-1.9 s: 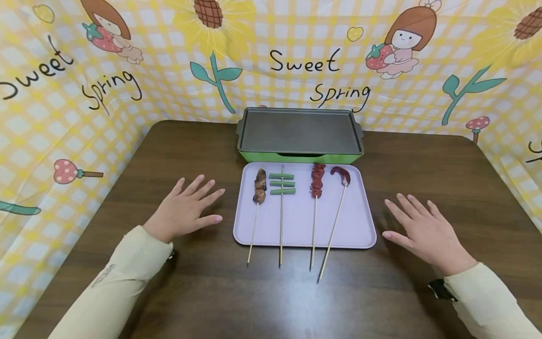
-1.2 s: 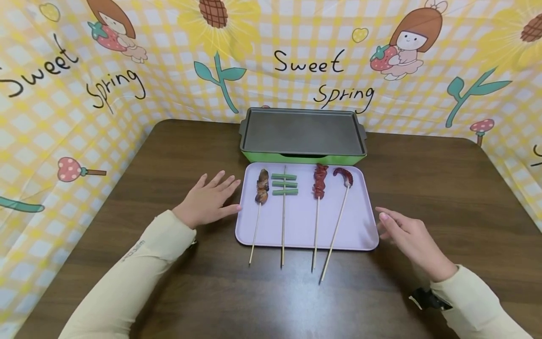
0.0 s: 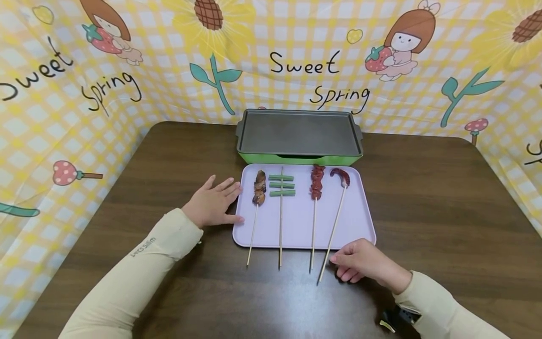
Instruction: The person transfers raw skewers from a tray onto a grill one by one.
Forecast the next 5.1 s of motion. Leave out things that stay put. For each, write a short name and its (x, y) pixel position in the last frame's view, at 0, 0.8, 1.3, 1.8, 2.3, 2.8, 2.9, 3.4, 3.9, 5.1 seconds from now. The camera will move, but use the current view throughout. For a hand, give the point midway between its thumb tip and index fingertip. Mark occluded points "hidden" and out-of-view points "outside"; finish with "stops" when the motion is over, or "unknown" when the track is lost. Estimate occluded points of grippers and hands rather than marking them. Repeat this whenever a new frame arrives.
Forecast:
octopus tentacle skewer: (335, 225) (335, 225) (336, 222) (337, 222) (334, 224) (340, 227) (340, 227) (342, 230) (345, 228) (348, 209)
right hand: (320, 263) (312, 264) (314, 253) (317, 240) (317, 242) (324, 245) (324, 245) (325, 251) (328, 249) (332, 230)

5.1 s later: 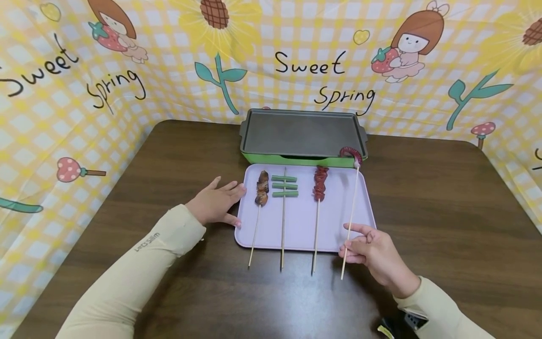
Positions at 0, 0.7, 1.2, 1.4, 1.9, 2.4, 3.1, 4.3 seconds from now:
octopus tentacle skewer: (351, 211) (347, 195) (342, 185) (345, 178) (344, 165) (343, 156) (343, 154) (338, 160)
right hand: (335, 232) (329, 216) (325, 205) (327, 199) (325, 185) (323, 176) (324, 173) (318, 176)

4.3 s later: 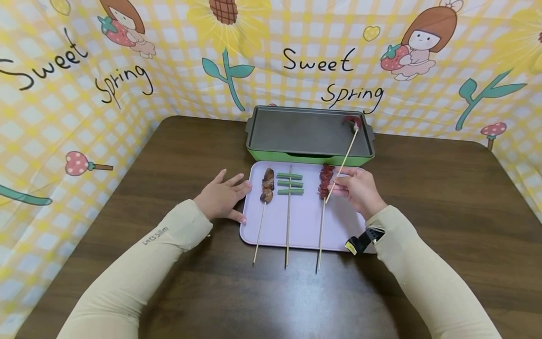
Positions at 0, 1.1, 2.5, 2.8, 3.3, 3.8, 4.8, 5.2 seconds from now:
right hand: (325, 174) (325, 199) (308, 246) (308, 246) (307, 246) (311, 247) (315, 250) (315, 252)

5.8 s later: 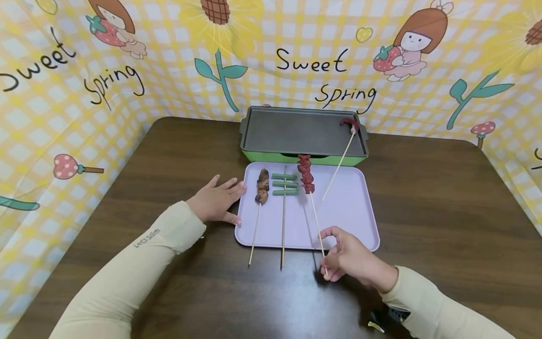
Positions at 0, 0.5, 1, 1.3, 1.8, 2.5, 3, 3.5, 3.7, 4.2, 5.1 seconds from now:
red meat skewer: (316, 216) (311, 214) (312, 203) (310, 200) (311, 188) (314, 180) (322, 168) (324, 166) (323, 163) (323, 160) (326, 150)
right hand: (308, 248) (305, 247) (305, 239) (303, 235) (304, 222) (305, 213) (310, 202) (311, 196) (310, 194) (310, 187) (312, 176)

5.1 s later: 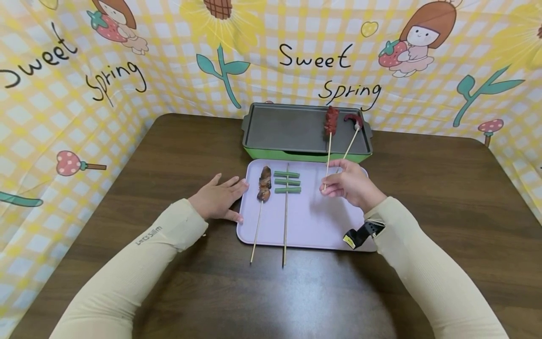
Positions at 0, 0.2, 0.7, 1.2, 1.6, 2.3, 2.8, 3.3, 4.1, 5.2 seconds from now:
right hand: (314, 174) (314, 173) (313, 171) (313, 169) (312, 170) (312, 171) (313, 182) (302, 211) (277, 248) (274, 245)

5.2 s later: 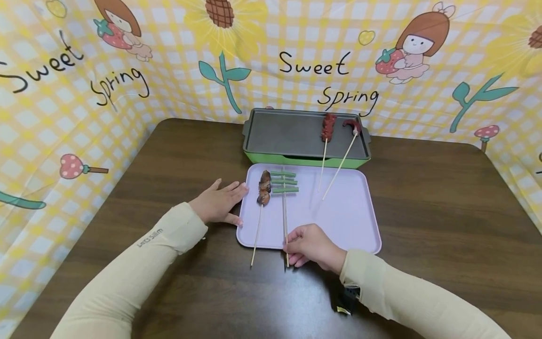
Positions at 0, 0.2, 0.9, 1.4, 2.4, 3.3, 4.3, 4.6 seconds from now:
green bean skewer: (285, 218) (284, 218) (286, 217) (285, 214) (288, 206) (289, 198) (301, 172) (305, 160)
right hand: (274, 248) (275, 250) (277, 250) (278, 248) (280, 241) (281, 232) (287, 205) (292, 190)

